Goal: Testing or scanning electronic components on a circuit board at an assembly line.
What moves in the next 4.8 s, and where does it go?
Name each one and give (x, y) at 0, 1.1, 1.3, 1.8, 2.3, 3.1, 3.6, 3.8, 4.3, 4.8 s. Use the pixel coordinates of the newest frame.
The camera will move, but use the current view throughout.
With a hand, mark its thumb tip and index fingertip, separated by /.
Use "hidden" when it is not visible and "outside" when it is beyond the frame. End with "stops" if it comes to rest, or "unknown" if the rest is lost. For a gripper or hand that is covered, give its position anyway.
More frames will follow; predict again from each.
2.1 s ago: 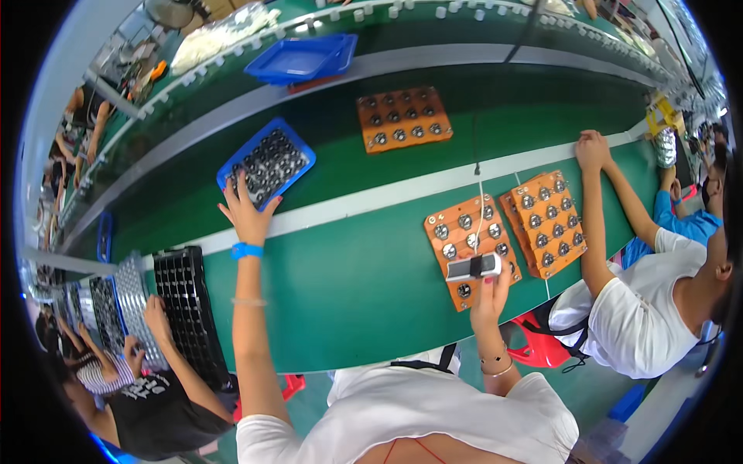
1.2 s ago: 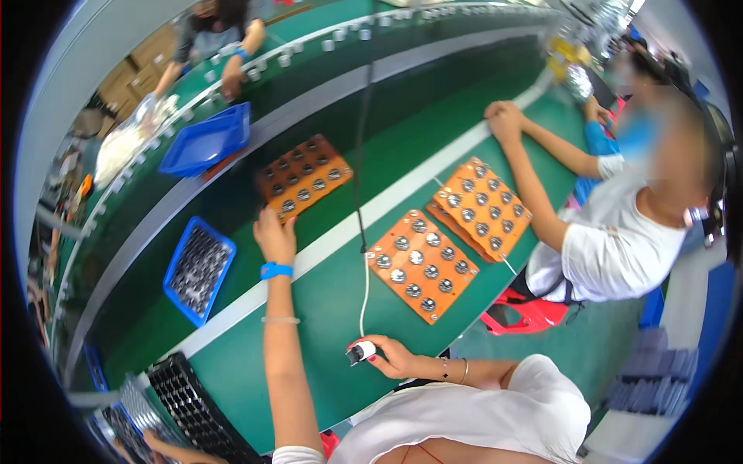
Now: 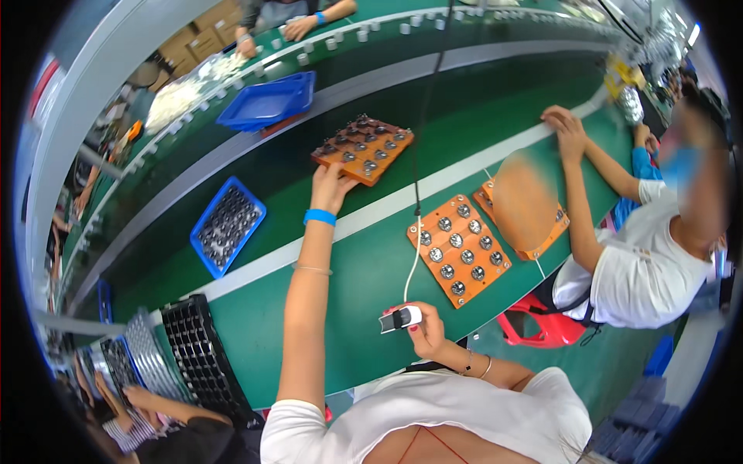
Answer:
white and black corded tester: (401, 319) (417, 281) (399, 281) (403, 257) (358, 284) (367, 282) (387, 264) (387, 268) (404, 254) (401, 264)
orange board of round components: (362, 148) (316, 306) (321, 303) (354, 316) stops
left hand: (340, 162)/(341, 155) (345, 329)/(352, 320) (286, 313)/(287, 302) (332, 349)/(321, 339) (337, 313)/(324, 301) (352, 305)/(338, 290) (353, 298)/(340, 279) (364, 295)/(354, 275) (369, 289)/(357, 268) (385, 281)/(375, 261)
right hand: (407, 326)/(406, 304) (431, 286)/(428, 267) (413, 285)/(411, 267) (416, 257)/(411, 238) (362, 298)/(352, 275) (371, 290)/(362, 272) (387, 277)/(383, 253) (390, 279)/(384, 257) (402, 268)/(400, 244) (404, 274)/(398, 253)

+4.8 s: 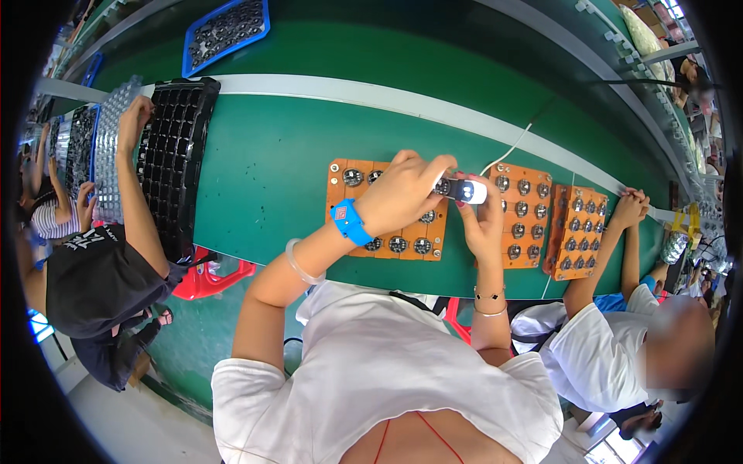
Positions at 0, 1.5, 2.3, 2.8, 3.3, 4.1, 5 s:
white and black corded tester: (462, 190) (442, 227) (417, 223) (437, 216) (386, 224) (392, 255) (419, 252)
left hand: (440, 195)/(451, 170) (411, 231)/(412, 210) (378, 225)/(379, 205) (372, 225)/(371, 198) (361, 229)/(352, 206) (351, 255)/(338, 249) (373, 255)/(371, 244)
right hand: (457, 202)/(468, 178) (444, 236)/(446, 213) (421, 229)/(419, 206) (426, 229)/(435, 201) (391, 229)/(385, 205) (395, 259)/(390, 238) (419, 259)/(420, 236)

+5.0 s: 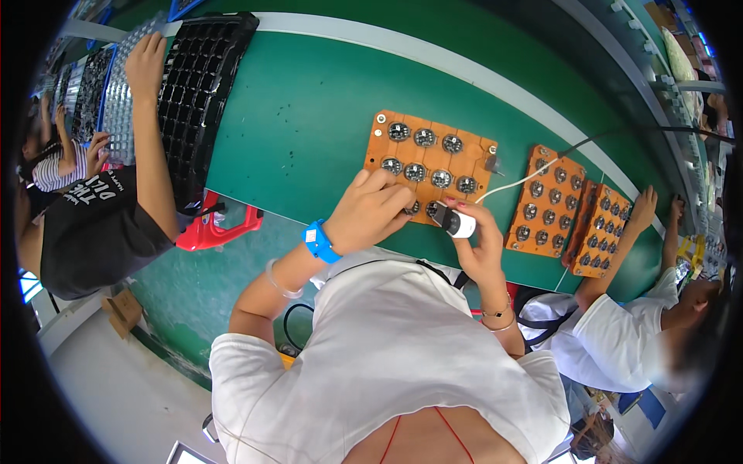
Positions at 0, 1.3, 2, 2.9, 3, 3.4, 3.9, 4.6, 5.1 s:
white and black corded tester: (454, 222) (498, 229) (516, 228) (579, 215) (577, 214) (574, 221) (567, 213) (511, 167) (470, 146)
orange board of round components: (428, 171) (428, 171) (427, 169) (453, 103) (461, 71) (474, 21) (436, 2) stops
orange board of round components: (546, 202) (546, 202) (546, 202) (546, 202) (546, 202) (546, 202) (542, 200) (468, 178) (422, 198)
left hand: (403, 219)/(405, 207) (436, 218)/(449, 205) (453, 223)/(464, 206) (438, 149)/(439, 98) (447, 112)/(449, 60) (492, 58)/(505, 33) (542, 169)/(551, 163) (408, 178)/(419, 170) (369, 205)/(371, 187)
right hand: (451, 229)/(458, 205) (486, 236)/(501, 215) (508, 235)/(528, 215) (575, 223)/(590, 222) (573, 222)/(590, 219) (570, 229)/(589, 219) (561, 216)/(579, 206) (505, 176)/(521, 157) (462, 157)/(479, 134)

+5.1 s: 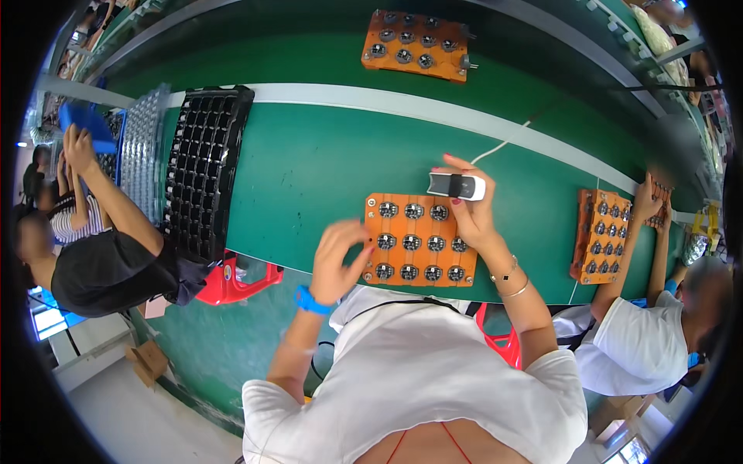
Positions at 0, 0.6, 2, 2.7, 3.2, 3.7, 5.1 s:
white and black corded tester: (456, 186) (432, 217) (472, 222) (493, 224) (512, 243) (483, 255) (478, 252)
left hand: (374, 252)/(373, 236) (413, 227)/(411, 191) (447, 227)/(453, 192) (468, 227)/(477, 200) (460, 233)/(466, 212) (464, 257)/(463, 248) (418, 256)/(419, 235)
right hand: (451, 197)/(462, 173) (435, 225)/(432, 201) (472, 227)/(474, 206) (491, 230)/(498, 210) (504, 250)/(514, 229) (482, 258)/(487, 240) (475, 258)/(481, 238)

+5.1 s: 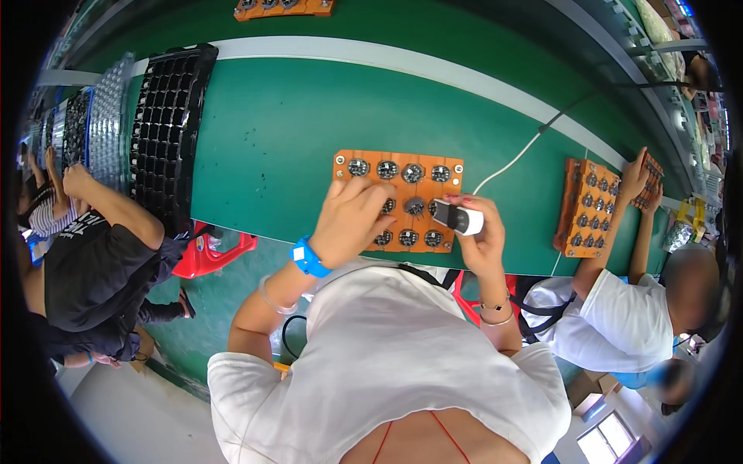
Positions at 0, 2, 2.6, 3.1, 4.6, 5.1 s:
white and black corded tester: (457, 217) (390, 247) (417, 247) (449, 245) (576, 249) (581, 260)
orange board of round components: (396, 202) (396, 202) (396, 202) (396, 202) (389, 195) (405, 144)
left hand: (391, 219)/(393, 196) (372, 253)/(358, 240) (387, 250)/(386, 236) (401, 249)/(405, 233) (404, 257)/(404, 229) (400, 197)/(389, 151)
right hand: (454, 222)/(460, 202) (399, 250)/(393, 230) (421, 250)/(420, 231) (446, 250)/(454, 231) (568, 259)/(585, 250) (584, 268)/(585, 259)

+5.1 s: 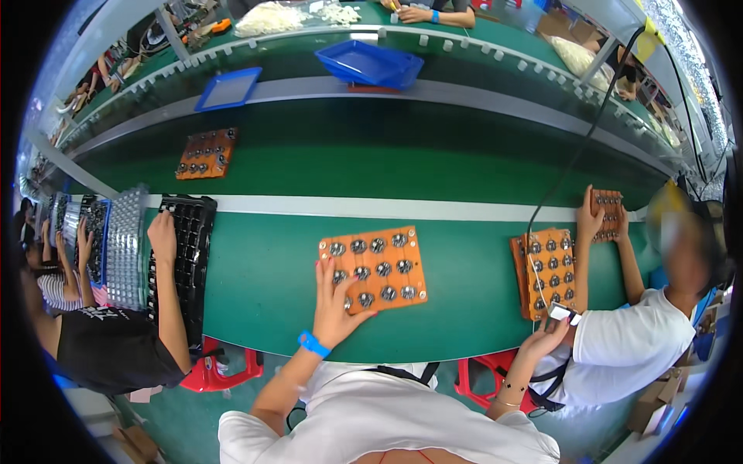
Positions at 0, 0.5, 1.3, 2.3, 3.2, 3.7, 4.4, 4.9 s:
white and black corded tester: (564, 314) (557, 313) (560, 307) (508, 299) (453, 291) (443, 260) (442, 286) (424, 238)
orange board of round components: (373, 270) (403, 156) (334, 157) stops
orange board of round components: (551, 271) (551, 271) (548, 273) (381, 294) (370, 312) (358, 294) (352, 289) (359, 301)
left hand: (373, 313)/(354, 278) (396, 186)/(387, 150) (536, 236)/(535, 236) (342, 278)/(346, 274) (351, 290)/(352, 269) (316, 299)/(319, 295) (327, 252)/(332, 242) (321, 323)/(325, 310)
right hand: (567, 320)/(569, 312) (562, 320)/(564, 309) (566, 271)/(565, 258) (510, 314)/(510, 279) (450, 302)/(462, 283) (436, 266)/(451, 250) (438, 289)/(448, 271) (423, 248)/(430, 231)

